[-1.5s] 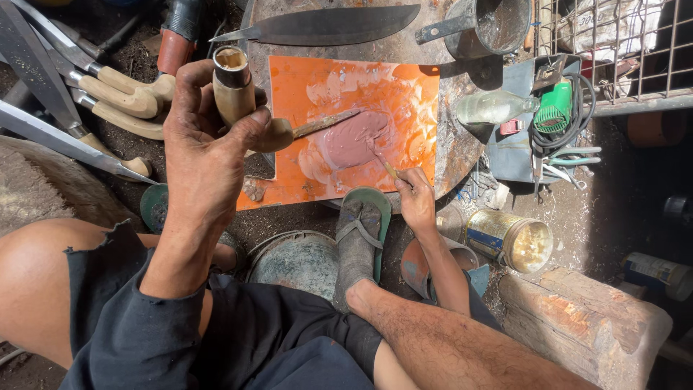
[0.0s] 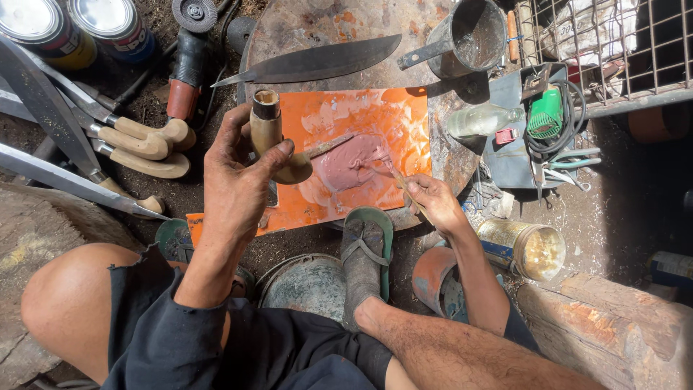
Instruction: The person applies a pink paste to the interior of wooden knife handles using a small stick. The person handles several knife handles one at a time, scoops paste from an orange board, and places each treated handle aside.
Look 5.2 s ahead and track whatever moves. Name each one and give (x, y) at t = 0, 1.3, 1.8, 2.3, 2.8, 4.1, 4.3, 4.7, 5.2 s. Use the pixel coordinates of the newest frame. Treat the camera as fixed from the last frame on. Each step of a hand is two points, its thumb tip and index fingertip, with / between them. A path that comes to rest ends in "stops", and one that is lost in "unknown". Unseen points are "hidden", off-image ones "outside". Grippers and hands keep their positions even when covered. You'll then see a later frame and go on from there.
wooden knife handle with dark metal ferrule: (270, 136) (320, 159) (322, 159) (330, 163) (352, 163) (343, 168) stops
small flat wooden applicator stick: (402, 182) (431, 170) (437, 171) (432, 168) (440, 169) (428, 179) stops
left hand: (291, 148)/(267, 108) (329, 173)/(320, 142) (329, 174)/(319, 143) (335, 177)/(328, 146) (359, 182)/(354, 147) (360, 193)/(343, 153) stops
right hand: (407, 184)/(400, 188) (438, 176)/(432, 173) (443, 176)/(438, 175) (439, 179)/(437, 172) (460, 188)/(451, 173) (451, 204)/(451, 184) stops

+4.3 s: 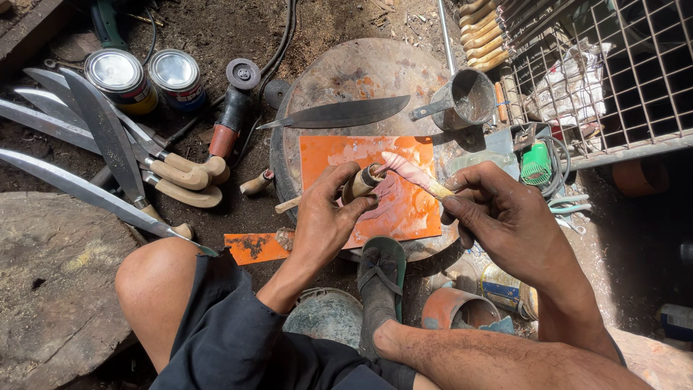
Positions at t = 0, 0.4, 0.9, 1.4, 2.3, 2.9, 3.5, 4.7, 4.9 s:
right hand: (449, 203)/(448, 189) (450, 203)/(450, 189) (450, 205)/(450, 189) (450, 204)/(452, 189) (448, 206)/(449, 189) (448, 206)/(450, 189) (446, 206)/(449, 191) (438, 213)/(444, 191) (430, 220)/(441, 193)

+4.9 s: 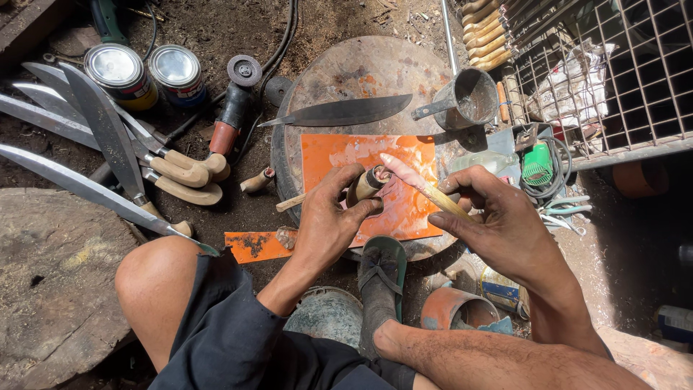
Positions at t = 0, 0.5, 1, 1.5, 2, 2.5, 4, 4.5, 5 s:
small flat wooden applicator stick: (429, 191) (428, 190) (427, 193) (426, 194) (427, 192) (426, 195) (420, 199) (423, 197) (408, 213)
left hand: (379, 207)/(367, 177) (378, 206)/(365, 175) (380, 207)/(366, 178) (381, 209)/(368, 177) (380, 208)/(367, 177) (379, 207)/(367, 179) (379, 208)/(365, 179) (374, 202)/(358, 171) (366, 197)/(351, 167)
right hand: (432, 221)/(443, 194) (434, 220)/(442, 193) (433, 220)/(441, 193) (432, 221)/(441, 201) (432, 220)/(443, 197) (436, 215)/(436, 199) (436, 221)/(435, 212) (425, 199)/(425, 197) (412, 218)/(412, 215)

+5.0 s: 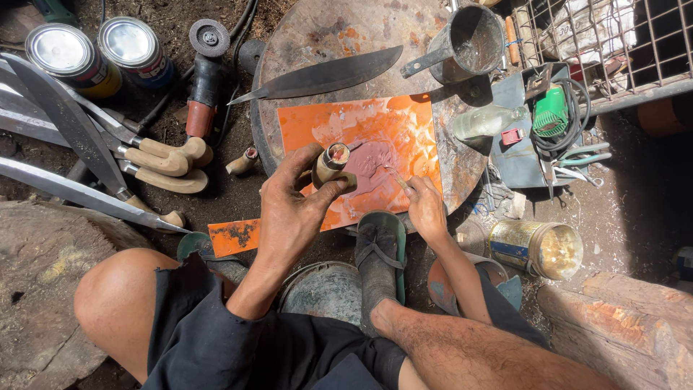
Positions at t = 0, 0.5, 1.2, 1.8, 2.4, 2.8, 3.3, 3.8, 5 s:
wooden knife handle with dark metal ferrule: (330, 166) (329, 161) (321, 159) (322, 158) (323, 158) (328, 159) (345, 166) (342, 171) (332, 175)
small flat wooden applicator stick: (404, 184) (383, 192) (402, 185) (413, 186) (420, 174) (429, 168) (451, 158) (439, 152) (424, 162)
left hand: (346, 182)/(327, 149) (346, 180)/(322, 144) (337, 176)/(318, 142) (338, 176)/(317, 142) (339, 177)/(317, 140) (343, 180)/(322, 144) (361, 188)/(347, 160) (363, 193)/(349, 154) (351, 196)/(331, 162)
right hand: (407, 189)/(408, 186) (392, 198)/(388, 196) (406, 193)/(408, 188) (414, 188)/(412, 183) (424, 187)/(426, 178) (436, 182)/(437, 170) (471, 186)/(469, 173) (469, 184)/(475, 165) (448, 192)/(469, 176)

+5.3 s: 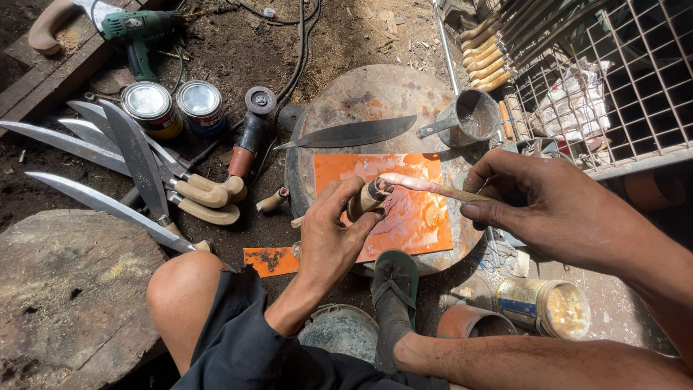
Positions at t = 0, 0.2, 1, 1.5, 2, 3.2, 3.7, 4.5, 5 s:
left hand: (382, 215)/(369, 183) (383, 216)/(371, 185) (389, 217)/(380, 188) (389, 218)/(378, 188) (390, 219)/(379, 193) (391, 219)/(380, 188) stops
right hand: (466, 213)/(477, 204) (460, 212)/(476, 205) (466, 214)/(486, 208) (464, 214)/(482, 204) (462, 216)/(480, 205) (465, 217)/(482, 210) (467, 213)/(480, 207) (465, 212)/(475, 204) (472, 211)/(488, 215)

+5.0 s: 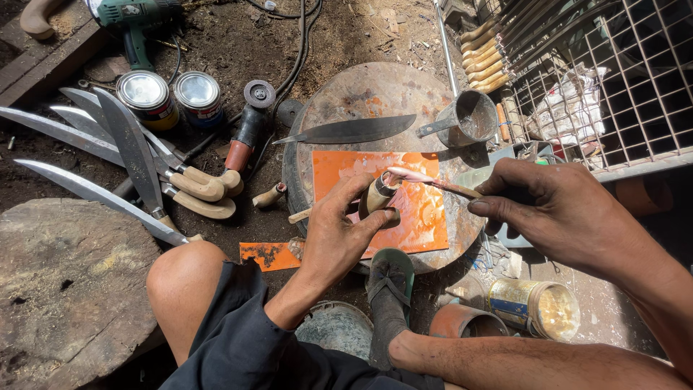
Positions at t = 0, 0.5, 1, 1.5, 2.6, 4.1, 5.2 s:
wooden knife handle with dark metal ferrule: (379, 194) (377, 195) (380, 196) (379, 195) (367, 189) (355, 187) (356, 187)
small flat wooden applicator stick: (446, 185) (449, 186) (451, 192) (445, 194) (438, 190) (407, 228) (427, 215)
left hand: (395, 217)/(386, 182) (393, 218)/(383, 184) (394, 218)/(384, 186) (392, 217)/(381, 189) (383, 208)/(370, 178) (368, 204)/(357, 176) (367, 206)/(354, 174)
right hand: (474, 208)/(490, 213) (481, 197)/(481, 199) (468, 222)/(483, 207) (468, 218)/(472, 215) (458, 208)/(450, 205) (418, 242)/(417, 233) (432, 230)/(433, 221)

